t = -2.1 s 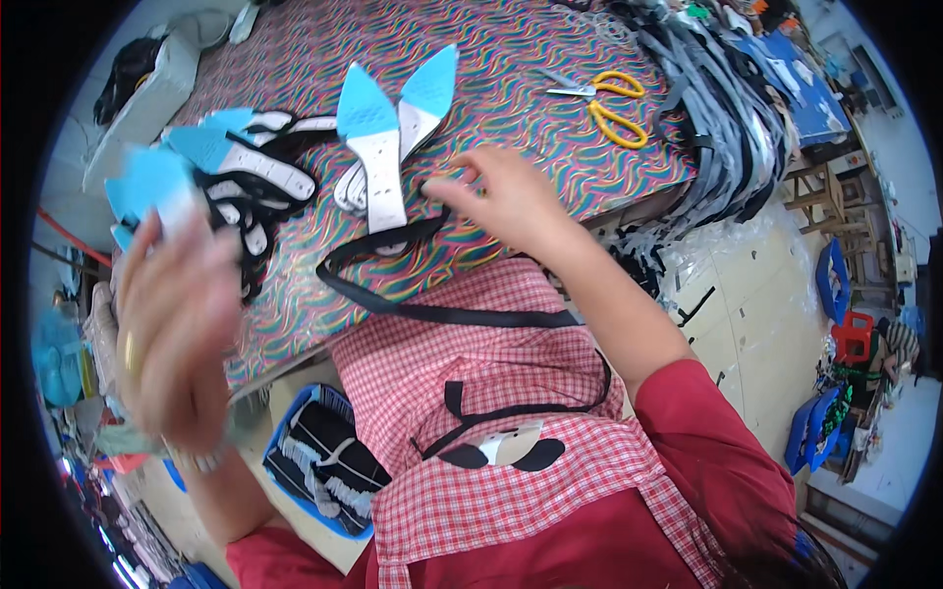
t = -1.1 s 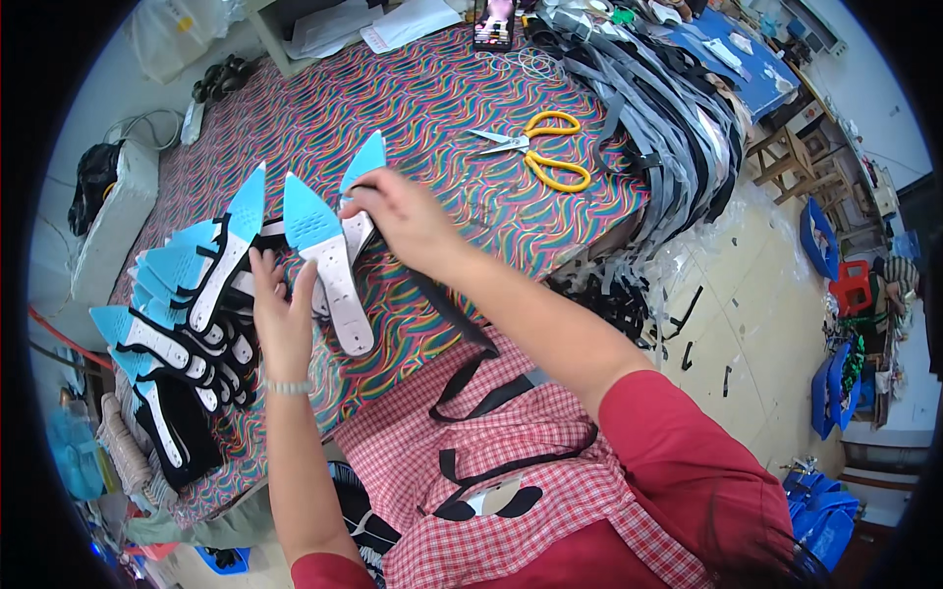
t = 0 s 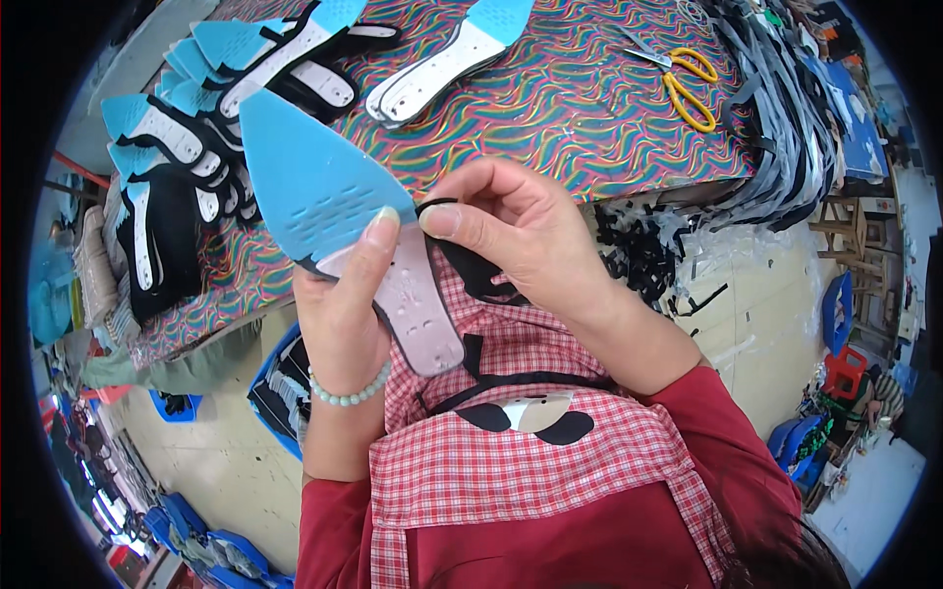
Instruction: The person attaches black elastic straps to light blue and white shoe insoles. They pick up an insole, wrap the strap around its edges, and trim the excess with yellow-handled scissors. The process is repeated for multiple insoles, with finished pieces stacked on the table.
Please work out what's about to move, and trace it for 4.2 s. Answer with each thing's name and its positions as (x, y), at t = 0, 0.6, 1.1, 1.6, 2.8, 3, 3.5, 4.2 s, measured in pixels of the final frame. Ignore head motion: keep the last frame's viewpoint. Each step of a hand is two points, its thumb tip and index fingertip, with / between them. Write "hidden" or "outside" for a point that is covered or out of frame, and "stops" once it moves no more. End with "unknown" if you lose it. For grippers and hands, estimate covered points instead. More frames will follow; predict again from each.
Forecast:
blue and white insole: (361, 236) (355, 222) (344, 205) (373, 164) (437, 243) (399, 263) (384, 246) (350, 238)
black elastic strap: (471, 265) (472, 275) (406, 213) (447, 214) (451, 214) (425, 186) (415, 238) (363, 200)
left hand: (379, 224)/(366, 189) (370, 202)/(398, 137) (312, 159)/(348, 118) (398, 163)/(459, 174) (440, 269)/(442, 214) (414, 255)/(418, 184) (358, 206)/(410, 189) (394, 216)/(414, 205)
right hand: (431, 218)/(433, 200) (425, 223)/(413, 224) (442, 259)/(444, 253) (433, 157)/(433, 110) (482, 243)/(457, 190) (505, 199)/(492, 158) (454, 268)/(463, 244) (462, 257)/(459, 246)

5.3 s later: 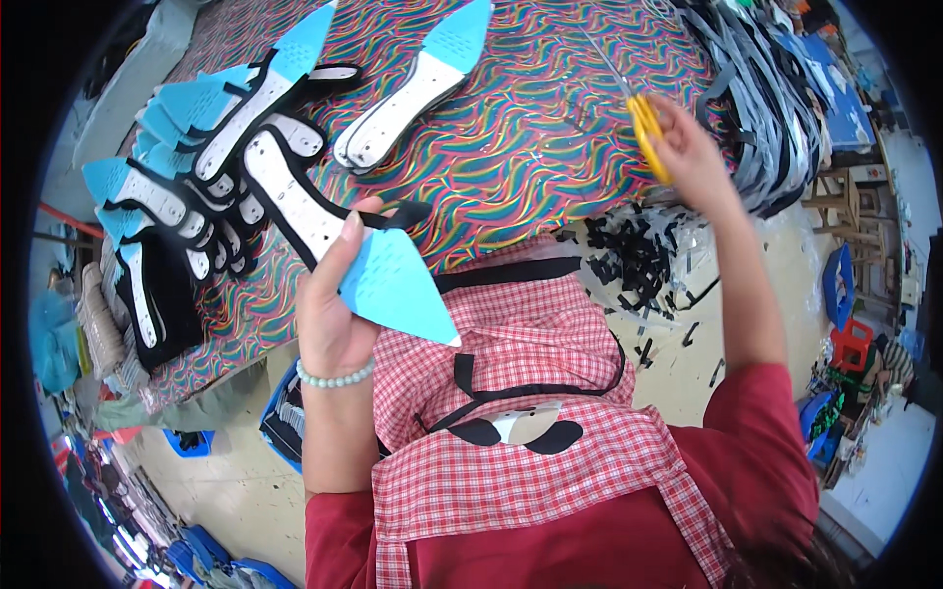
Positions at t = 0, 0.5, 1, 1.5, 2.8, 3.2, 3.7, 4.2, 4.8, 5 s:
blue and white insole: (346, 243) (356, 266) (360, 229) (400, 373) hidden (176, 142) stops
blue and white insole: (423, 85) (423, 85) (423, 85) (423, 85) (268, 22) (352, 241) (363, 276) (366, 271) (310, 263) (338, 217)
black elastic strap: (390, 216) (411, 237) (441, 180) (441, 180) (466, 222) (477, 307) (455, 304) (444, 296) (372, 267) (418, 231)
yellow-handled scissors: (642, 118) (510, 306) (640, 94) stops
left hand: (343, 225)/(370, 201) (346, 250)/(388, 223) (432, 243)/(436, 193) (194, 362)/(258, 197) (263, 17)/(295, 17) (355, 281)/(324, 244) (379, 252)/(369, 222) (397, 248)/(390, 198) (296, 231)/(328, 174) (398, 211)/(353, 158)
right hand: (636, 148)/(645, 106) (493, 349)/(481, 259) (485, 242)/(490, 233) (449, 322)/(438, 323) (459, 90)/(450, 77) (448, 268)/(437, 265) (432, 250)/(429, 229) (417, 262)/(417, 246) (416, 307)/(430, 299) (415, 268)/(431, 240)

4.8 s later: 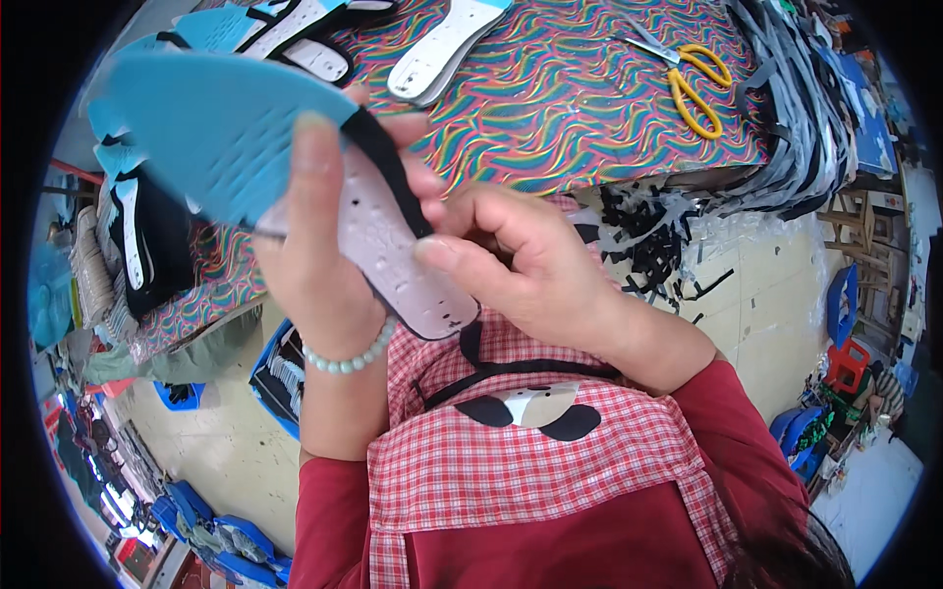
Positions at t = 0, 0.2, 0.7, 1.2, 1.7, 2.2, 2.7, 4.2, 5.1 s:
blue and white insole: (317, 177) (391, 67) (300, 83) (302, 186) (456, 222) (400, 156) (396, 224) (313, 213) (341, 181)
black elastic strap: (395, 180) (447, 158) (470, 200) (450, 195) (447, 184) (390, 143) (395, 213) (408, 137) (553, 74)
yellow-handled scissors: (682, 69) (682, 69) (682, 69) (682, 69) (682, 69) (682, 69) (682, 69) (687, 83) (596, 199)
left hand: (304, 137)/(350, 90) (427, 134)/(378, 80) (354, 136)/(424, 152) (236, 169)/(281, 156) (429, 241)/(425, 187) (381, 185)/(391, 138) (309, 186)/(397, 170) (297, 190)/(335, 157) (363, 166)/(411, 154)
right hand: (435, 248)/(451, 241) (438, 204)/(459, 175) (471, 153)/(441, 94) (449, 261)/(454, 193) (497, 213)/(492, 163) (462, 197)/(461, 171) (466, 255)/(477, 231) (693, 101)/(699, 66) (578, 202)/(587, 134)

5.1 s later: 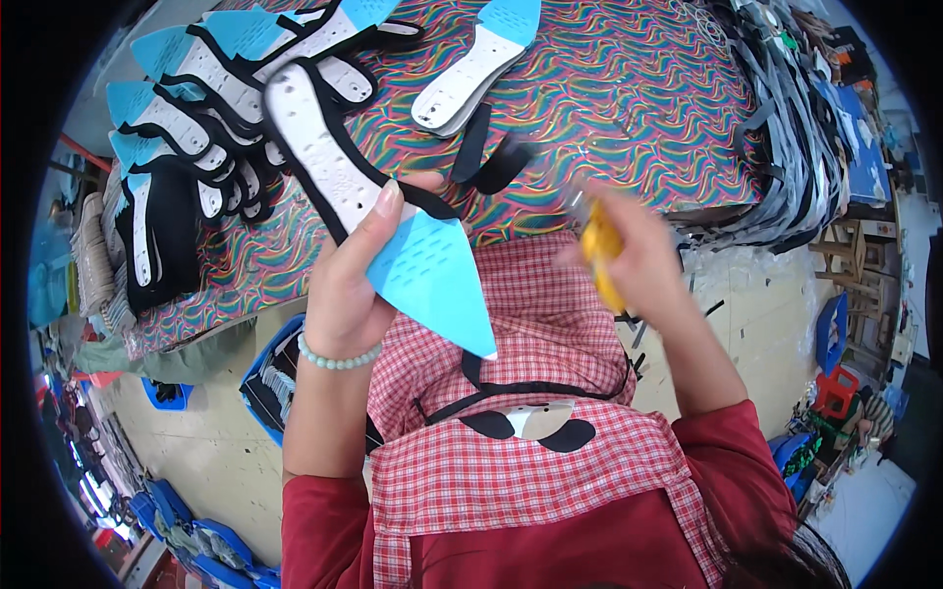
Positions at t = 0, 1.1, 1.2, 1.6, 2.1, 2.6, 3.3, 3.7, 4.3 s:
blue and white insole: (376, 214) (774, 506) hidden (228, 27) (258, 30) stops
black elastic strap: (486, 162) (486, 162) (486, 162) (486, 162) (579, 155) (742, 267) hidden hidden hidden
yellow-handled scissors: (597, 236) (686, 142) stops
bunch of black and grey straps: hidden hidden hidden hidden hidden (797, 69) (870, 371) (827, 419) (806, 488)
left hand: (389, 197)/(432, 187) (342, 347)/(494, 279) (321, 561)/(352, 509) (242, 139)/(249, 97) (515, 242)/(525, 226) (655, 240)/(677, 220) (766, 181)/(781, 154) (785, 397)/(827, 373) (860, 259)/(857, 265)
right hand: (580, 239)/(592, 174) (459, 322)/(445, 312) (503, 176)/(503, 140) (623, 278)/(612, 266) (780, 158)/(774, 155) (808, 72)/(804, 70) (888, 469)/(889, 460) (866, 439)/(864, 425) (822, 564)/(821, 553)

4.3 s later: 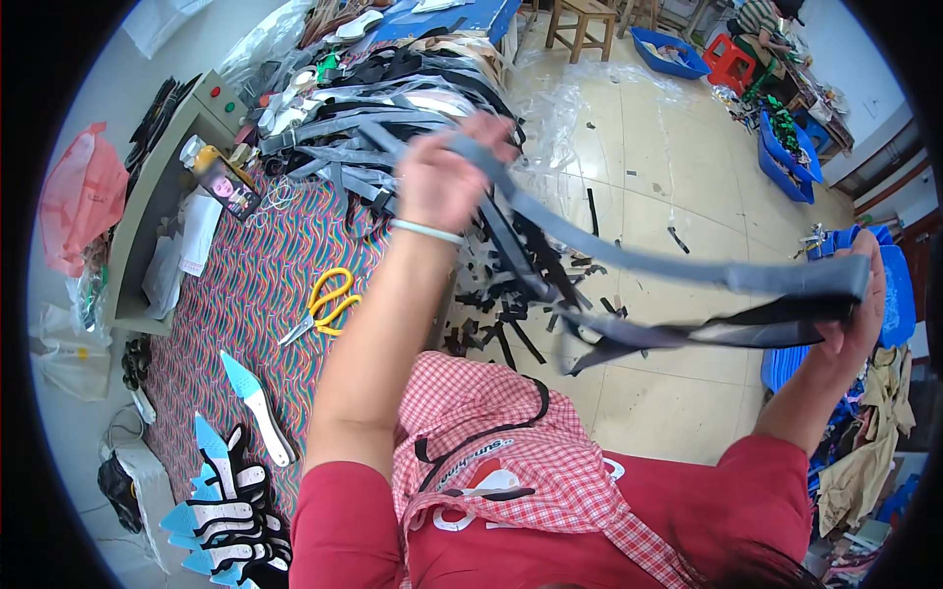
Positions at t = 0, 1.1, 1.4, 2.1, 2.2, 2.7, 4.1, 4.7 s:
yellow-handled scissors: (323, 309) (323, 309) (323, 309) (323, 309) (323, 309) (323, 309) (320, 405) (325, 378)
bunch of black and grey straps: (693, 302) (745, 300) (681, 231) (396, 240) (349, 302) (366, 507) (350, 475) (355, 459)
left hand: (444, 132)/(466, 121) (249, 96)/(227, 115) (574, 218)/(586, 144) (173, 381)/(186, 360) (150, 445)/(154, 421) outside (323, 465)/(310, 445) (323, 443)/(339, 437)
right hand: (863, 262)/(847, 253) (849, 223)/(836, 216) (753, 181)/(724, 147) (746, 133)/(729, 133) (643, 118)/(622, 123) (416, 271)/(426, 271) (322, 434)/(301, 381) (313, 403)/(307, 364)

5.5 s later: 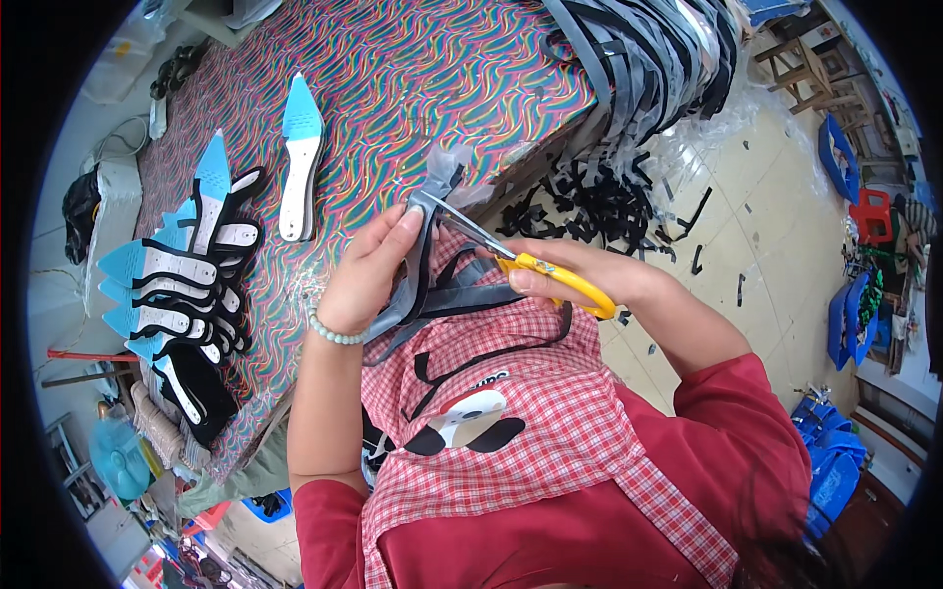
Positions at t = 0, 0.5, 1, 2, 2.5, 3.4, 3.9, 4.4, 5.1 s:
yellow-handled scissors: (528, 265) (556, 268) (537, 257) (491, 125) (461, 58) stops
bunch of black and grey straps: (423, 280) (412, 271) (455, 272) (435, 274) (381, 330) (393, 387) (386, 405) (340, 449) (329, 450)
left hand: (412, 214)/(434, 223) (401, 205)/(423, 214) (455, 229)/(472, 242) (398, 203)/(427, 207) (148, 387)/(158, 390) (374, 418)/(363, 412) (375, 442)/(362, 444) (307, 456)/(301, 437) (260, 461)/(257, 410)
right hand: (508, 280)/(493, 264) (537, 286)/(507, 256) (513, 272)/(489, 240) (496, 148)/(495, 96) (623, 95)/(601, 97) (373, 374)/(374, 363) (365, 426)/(378, 409) (340, 445)/(360, 440) (292, 447)/(285, 434)

